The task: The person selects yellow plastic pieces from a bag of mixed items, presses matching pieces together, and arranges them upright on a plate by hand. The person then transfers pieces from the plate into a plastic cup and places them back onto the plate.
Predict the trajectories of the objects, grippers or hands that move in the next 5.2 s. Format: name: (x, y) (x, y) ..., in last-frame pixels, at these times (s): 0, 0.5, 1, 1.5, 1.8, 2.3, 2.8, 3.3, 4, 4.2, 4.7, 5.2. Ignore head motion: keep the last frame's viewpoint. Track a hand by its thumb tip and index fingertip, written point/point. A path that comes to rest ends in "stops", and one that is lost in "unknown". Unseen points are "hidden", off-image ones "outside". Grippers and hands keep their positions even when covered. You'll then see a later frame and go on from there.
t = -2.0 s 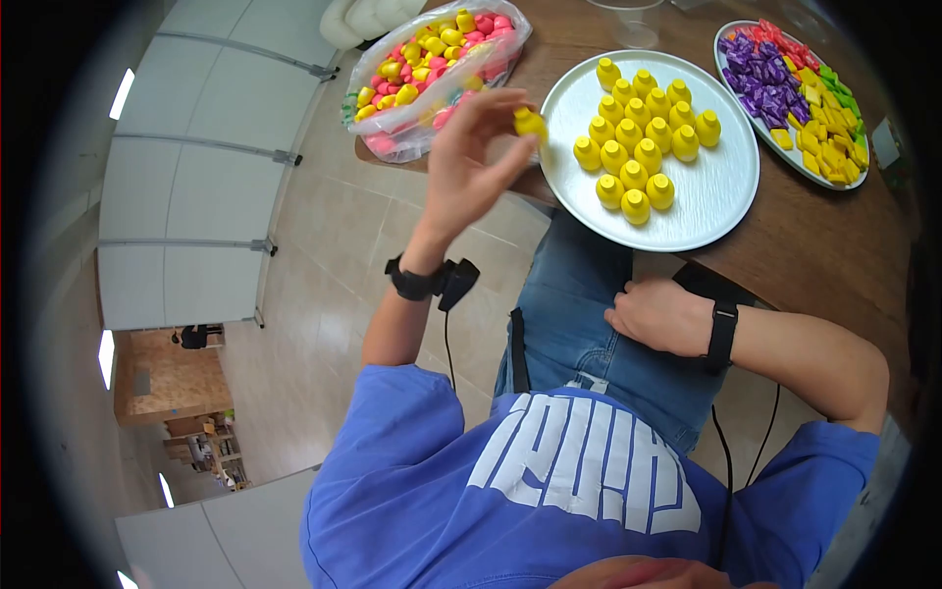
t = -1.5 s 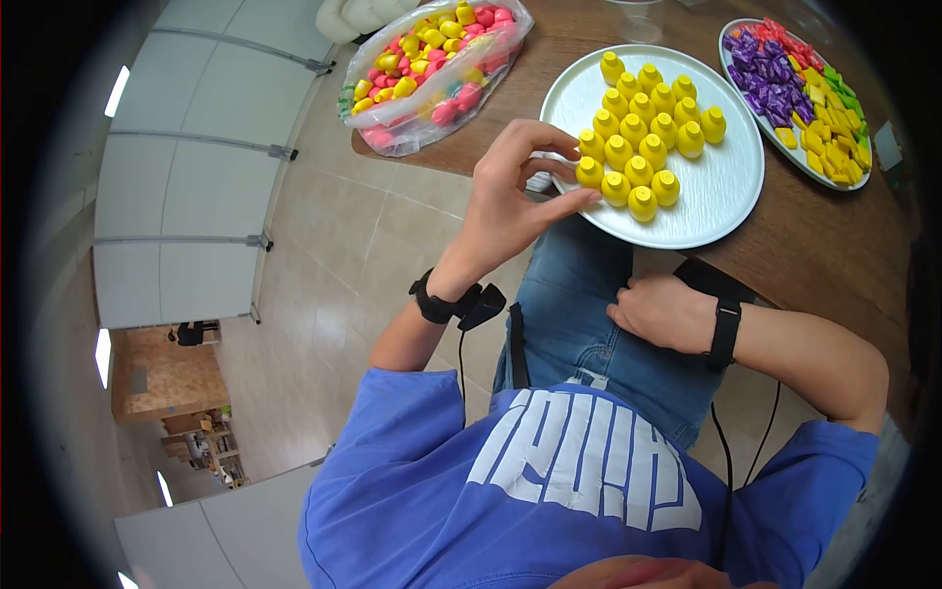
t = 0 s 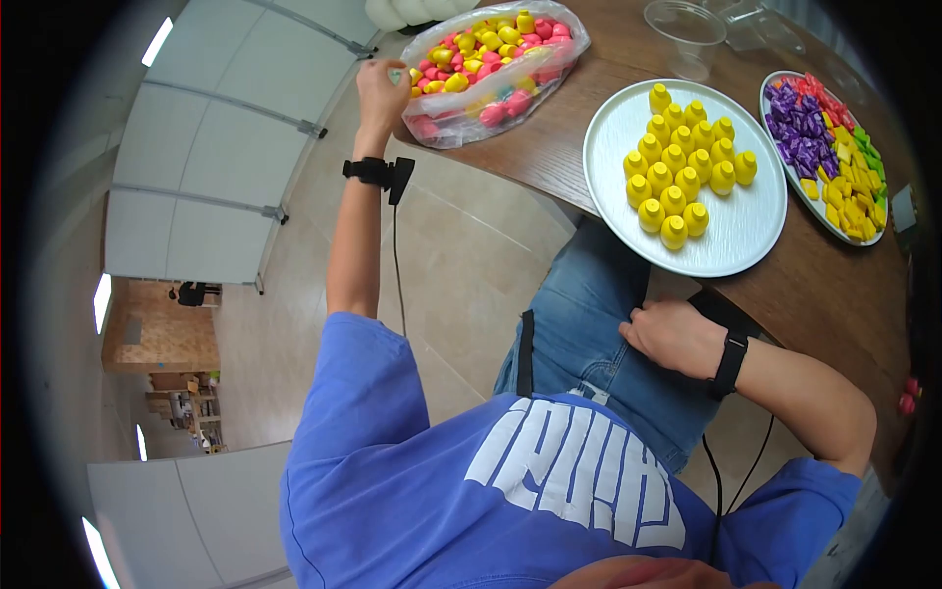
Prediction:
clear plastic bag of pink and yellow pieces: (489, 74) (489, 74) (489, 74) (489, 74) (489, 74) (516, 74) (539, 56) (542, 45) (542, 40) (547, 44) stops
yellow plastic piece: hidden (427, 47) (626, 126) (623, 137) stops
left hand: (412, 70)/(402, 64) (442, 58)/(419, 43) (622, 142)/(623, 118) (527, 70)/(523, 59) (429, 100)/(407, 97) (457, 83)/(422, 67) (494, 84)/(459, 64) (472, 76)/(458, 75) (471, 77)/(459, 76) (468, 78)/(459, 76) (457, 82)/(446, 77) (469, 57)/(461, 43)
right hand: (640, 338)/(644, 335) (597, 356)/(597, 352) (697, 99)/(707, 100) (705, 102)/(713, 94) (706, 102)/(714, 94) (692, 105)/(690, 102) (677, 116)/(673, 113) (690, 97)/(681, 109) (691, 96)/(688, 111) (693, 96)/(688, 110) (697, 95)/(695, 111) (697, 95)/(695, 113)

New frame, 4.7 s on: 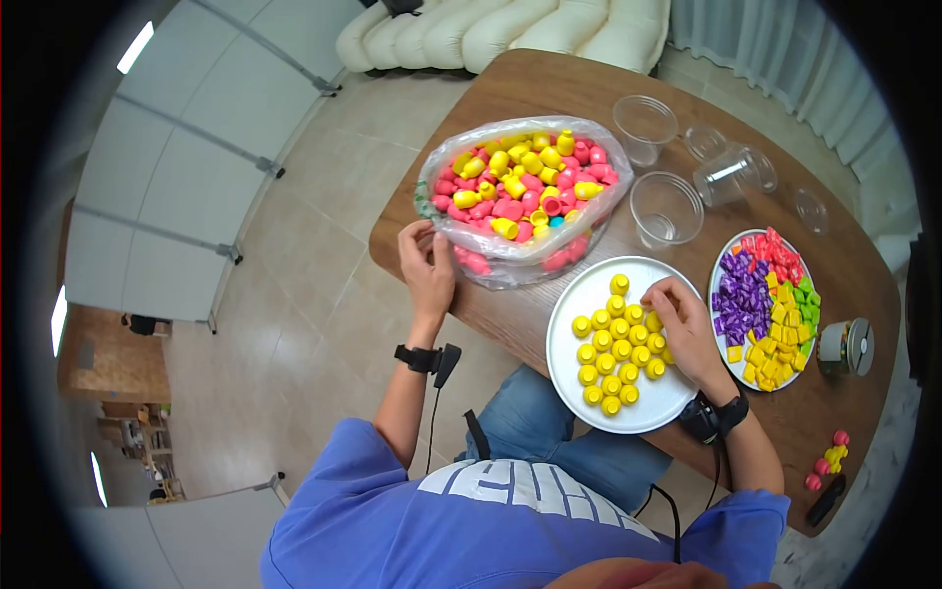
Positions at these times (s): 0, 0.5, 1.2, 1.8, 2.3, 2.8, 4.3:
yellow plastic piece: hidden hidden (568, 284) (587, 294) stops
yellow plastic piece: hidden hidden hidden hidden (477, 169) hidden (583, 316)
left hand: (440, 235)/(428, 223) (454, 216)/(449, 199) (580, 306)/(575, 282) (556, 263)/(558, 246) (487, 191)/(480, 184) (507, 210)/(493, 197) (531, 247)/(515, 227)

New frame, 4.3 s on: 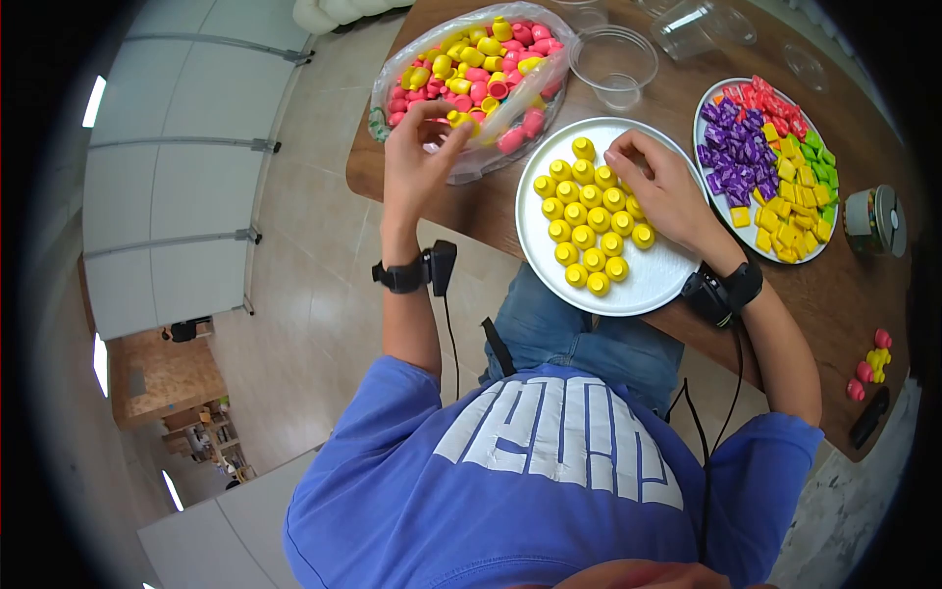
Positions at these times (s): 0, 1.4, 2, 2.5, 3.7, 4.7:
yellow plastic piece: (461, 121) (583, 150) stops
yellow plastic piece: hidden hidden (524, 94) (573, 168) (583, 185) (583, 185)
yellow plastic piece: hidden hidden hidden hidden (420, 78) (569, 158)
left hand: (474, 129)/(456, 115) (458, 86)/(444, 79) (495, 107)/(486, 89) (545, 174)/(545, 146) (433, 89)/(424, 77) (537, 155)/(537, 142)

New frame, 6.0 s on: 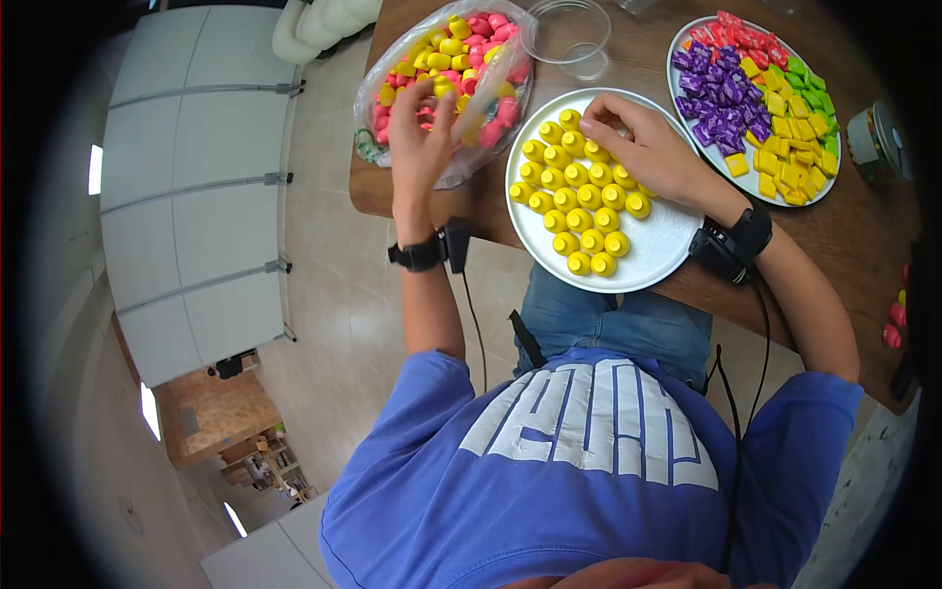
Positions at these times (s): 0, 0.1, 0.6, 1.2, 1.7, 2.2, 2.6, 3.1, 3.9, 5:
yellow plastic piece: (445, 91) (477, 107) (523, 159) (543, 164) stops
yellow plastic piece: hidden hidden hidden hidden (390, 91) (404, 95) (462, 126) (517, 175) stops
left hand: (457, 97)/(437, 85) (481, 115)/(466, 99) (519, 165)/(512, 148) (482, 145)/(488, 140) (392, 98)/(379, 91) (407, 97)/(399, 93) (463, 137)/(450, 113) (515, 181)/(512, 161) (417, 91)/(411, 81) (421, 90)/(405, 81)

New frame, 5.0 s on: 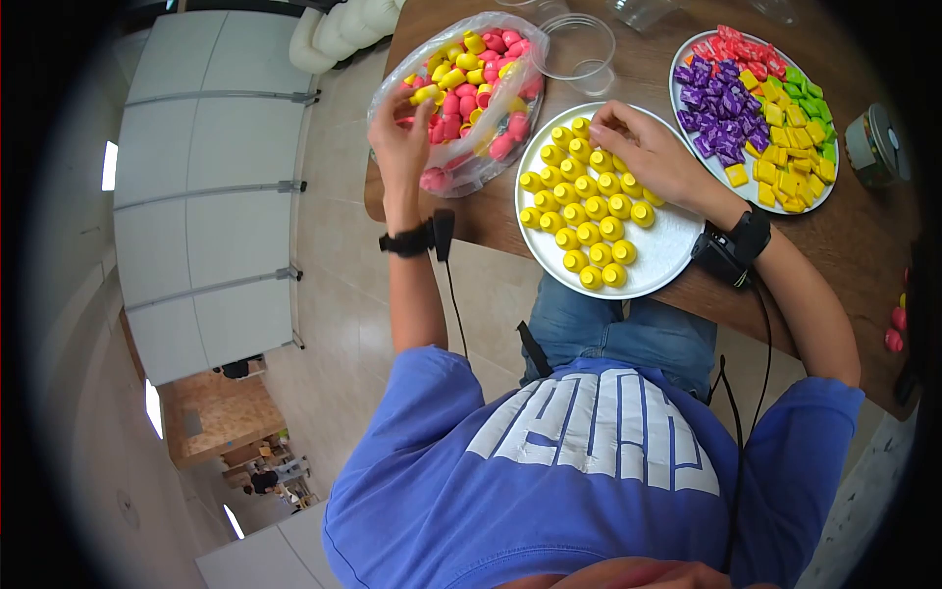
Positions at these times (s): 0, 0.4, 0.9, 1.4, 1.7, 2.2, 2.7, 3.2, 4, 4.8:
yellow plastic piece: (424, 94) (515, 168) (532, 169) (540, 177) stops
yellow plastic piece: hidden hidden hidden hidden hidden hidden hidden (455, 82) (526, 182) (536, 168)
left hand: (437, 104)/(421, 94) (516, 169)/(516, 150) (526, 168)/(529, 155) (479, 135)/(479, 123) (442, 90)/(435, 87) (449, 88)/(437, 89) (459, 84)/(443, 84) (455, 97)/(447, 91) (507, 187)/(504, 172) (531, 191)/(531, 174)

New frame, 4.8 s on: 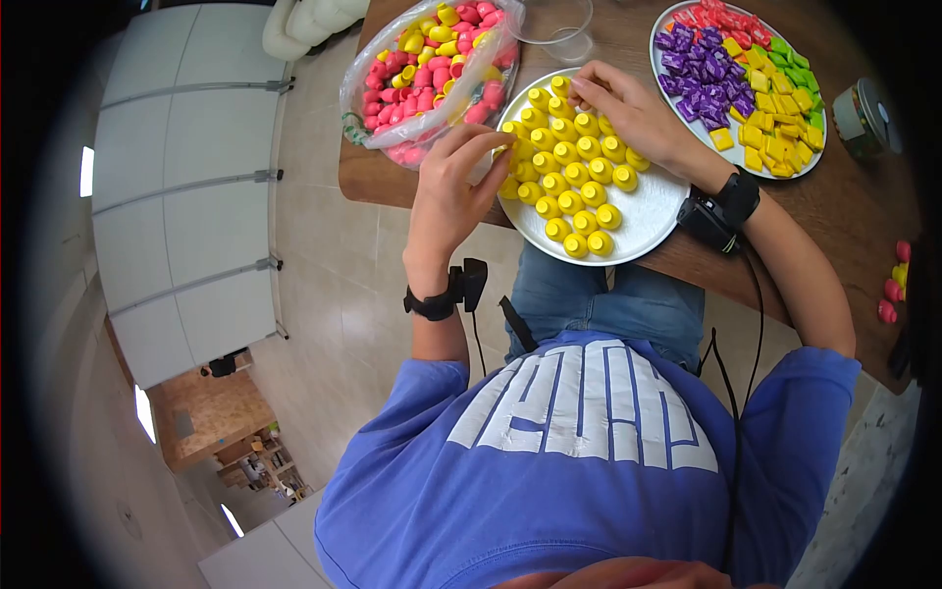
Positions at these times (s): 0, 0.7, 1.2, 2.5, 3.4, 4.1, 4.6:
left hand: (507, 156)/(506, 138) (490, 147)/(493, 133) (486, 142)/(490, 127) (495, 150)/(503, 126) (502, 148)/(507, 127) stops

